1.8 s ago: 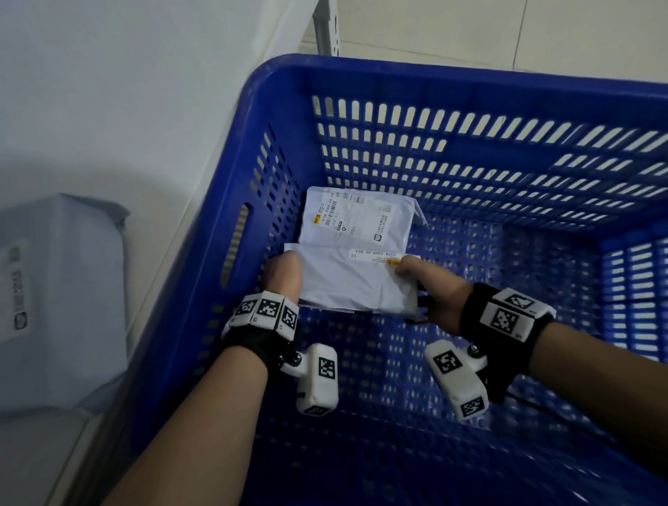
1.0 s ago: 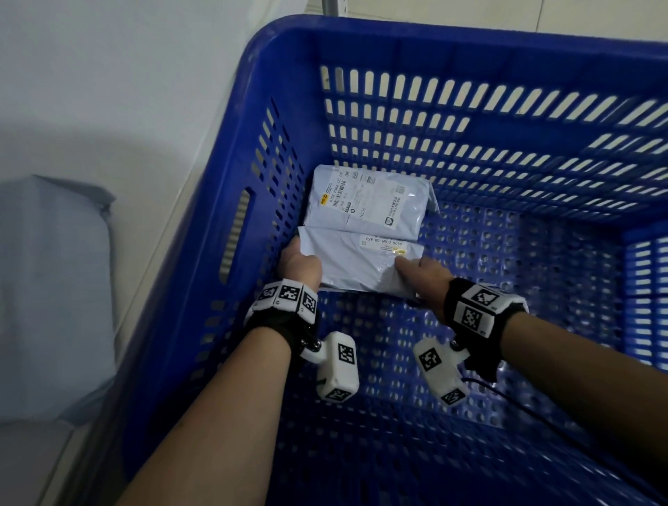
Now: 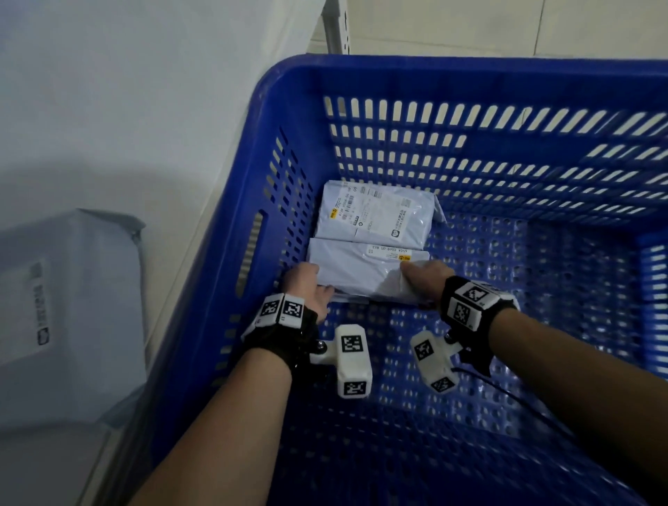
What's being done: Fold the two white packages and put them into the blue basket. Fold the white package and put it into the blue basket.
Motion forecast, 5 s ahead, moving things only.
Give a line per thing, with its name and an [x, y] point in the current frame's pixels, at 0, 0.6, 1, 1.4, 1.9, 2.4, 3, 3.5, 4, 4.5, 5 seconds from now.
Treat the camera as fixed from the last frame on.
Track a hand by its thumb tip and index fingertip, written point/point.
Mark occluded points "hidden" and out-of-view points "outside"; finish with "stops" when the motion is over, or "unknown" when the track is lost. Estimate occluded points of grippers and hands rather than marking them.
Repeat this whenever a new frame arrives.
small folded white package: [366, 270] [365, 271] [367, 284] stops
white package with handwritten numbers: [54, 318] [54, 318] [54, 318] [54, 318] [54, 318] [101, 292] [135, 274] [115, 325] [116, 371] [127, 364] [126, 368]
left hand: [321, 271]/[328, 264] [342, 269]/[308, 259] [292, 184]/[295, 188] unknown
right hand: [399, 261]/[420, 270] [405, 258]/[414, 263] [381, 76]/[385, 87] unknown

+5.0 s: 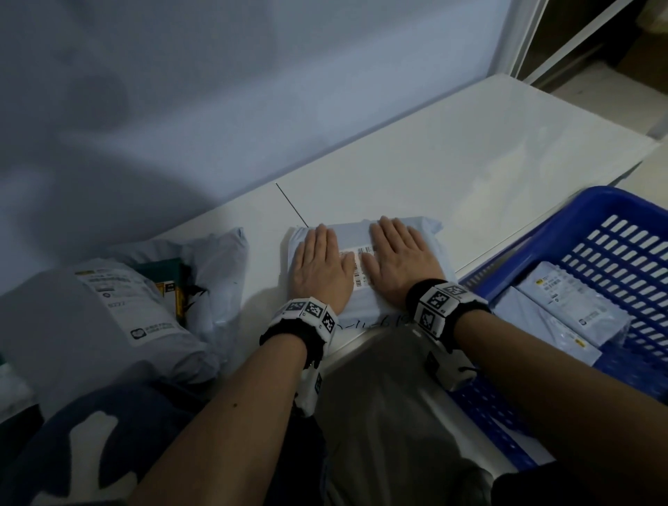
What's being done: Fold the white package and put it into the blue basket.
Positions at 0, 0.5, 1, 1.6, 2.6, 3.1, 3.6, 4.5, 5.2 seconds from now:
white package with handwritten numbers: [365, 273] [365, 274] [364, 273] [365, 271] [352, 232] [357, 239] [374, 241] [363, 243] [357, 247]
left hand: [346, 252]/[327, 226] [337, 249]/[311, 227] [315, 248]/[302, 228] [317, 245]/[303, 225] [283, 178]/[299, 197] [296, 206]/[298, 204] [401, 176]/[404, 162] [306, 199]/[309, 217] [307, 203]/[315, 222]
right hand: [365, 252]/[376, 223] [383, 240]/[402, 224] [397, 242]/[407, 238] [408, 238]/[406, 241] [402, 197]/[407, 174] [392, 178]/[418, 181] [400, 180]/[420, 183] [410, 179]/[410, 140] [373, 190]/[374, 215]

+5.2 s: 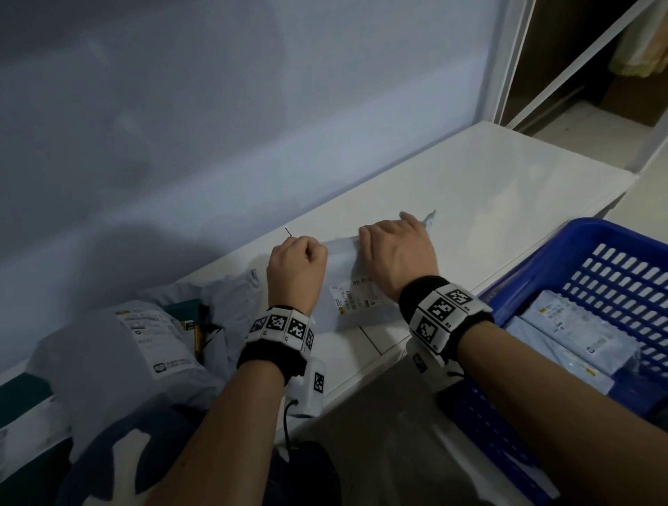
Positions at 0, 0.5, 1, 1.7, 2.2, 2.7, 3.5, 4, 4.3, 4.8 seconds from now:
white package with handwritten numbers: [353, 284] [356, 281] [356, 278] [356, 269] [354, 264] [362, 256] [371, 256] [372, 278] [363, 279] [374, 272]
left hand: [310, 247]/[318, 263] [306, 251]/[313, 247] [305, 241]/[311, 257] [341, 280]/[317, 265] [347, 305]/[321, 280] [342, 277]/[298, 245] [336, 290]/[320, 284] [341, 278]/[327, 244] [346, 270]/[328, 241] [329, 228]/[338, 205]
right hand: [367, 233]/[371, 254] [417, 222]/[403, 219] [408, 224]/[403, 239] [378, 279]/[403, 260] [374, 286]/[405, 272] [383, 258]/[415, 226] [400, 216]/[411, 230] [398, 228]/[422, 242] [356, 225]/[359, 210] [337, 250]/[340, 254]

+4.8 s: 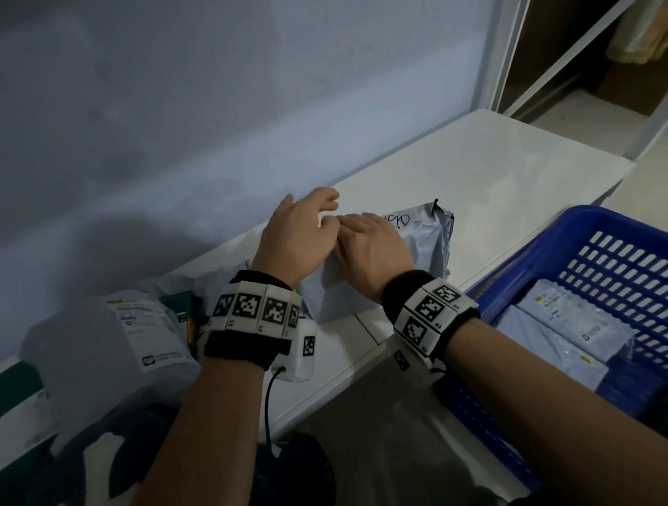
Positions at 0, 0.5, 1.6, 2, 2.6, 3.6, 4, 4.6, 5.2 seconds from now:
white package with handwritten numbers: [371, 261] [364, 266] [371, 282] [368, 289] [364, 294] [373, 292] [389, 284] [490, 276] [573, 279]
left hand: [324, 215]/[334, 192] [312, 224]/[310, 251] [323, 269]/[332, 270] [318, 292]/[321, 275] [343, 274]/[331, 253] [325, 272]/[324, 255] [337, 258]/[344, 258] [431, 231]/[441, 241] [525, 218]/[536, 236]
right hand: [333, 238]/[335, 243] [384, 216]/[390, 241] [416, 254]/[410, 262] [407, 281]/[411, 254] [376, 271]/[387, 244] [411, 261]/[408, 262] [433, 248]/[427, 248] [556, 240]/[534, 266] outside/[640, 293]

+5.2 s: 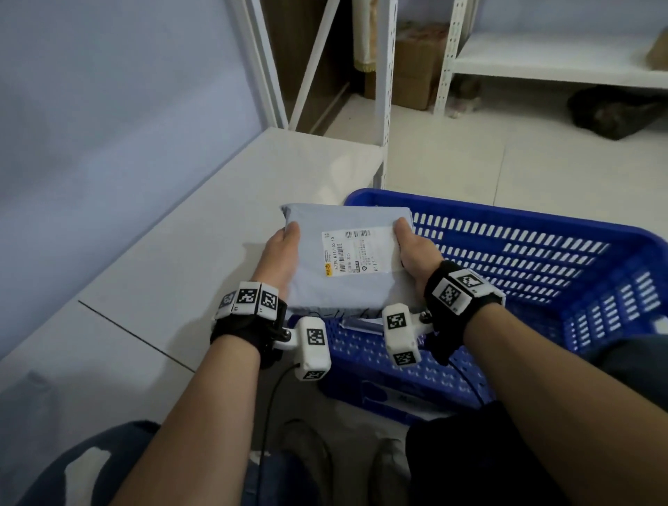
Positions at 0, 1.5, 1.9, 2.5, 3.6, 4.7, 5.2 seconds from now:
white package with handwritten numbers: [348, 258] [425, 311] [415, 328] [402, 349] [399, 346] [388, 344] [388, 344]
left hand: [294, 223]/[311, 233] [389, 307]/[379, 313] [378, 325]/[362, 332] [360, 347]/[345, 357] [370, 319]/[355, 350] [363, 319]/[349, 328] [352, 311]/[348, 325]
right hand: [398, 220]/[391, 249] [449, 298]/[452, 328] [431, 320]/[445, 351] [415, 337]/[428, 370] [404, 341]/[421, 367] [400, 358]/[407, 368] [398, 362]/[406, 371]

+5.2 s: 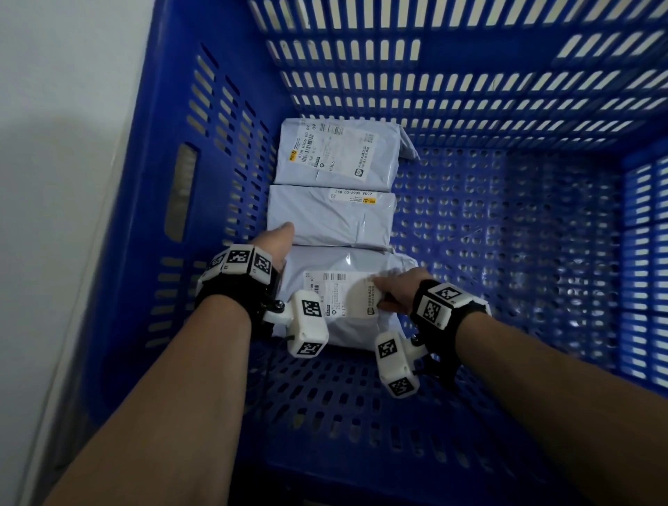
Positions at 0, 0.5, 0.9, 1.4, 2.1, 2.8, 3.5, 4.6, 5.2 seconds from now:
white package with handwritten numbers: [340, 295] [344, 324] [344, 324] [344, 324] [344, 324] hidden hidden hidden hidden
left hand: [289, 227]/[288, 249] [286, 217]/[280, 244] [213, 125]/[240, 177] unknown
right hand: [370, 283]/[383, 290] [379, 270]/[386, 280] [335, 139]/[338, 161] unknown

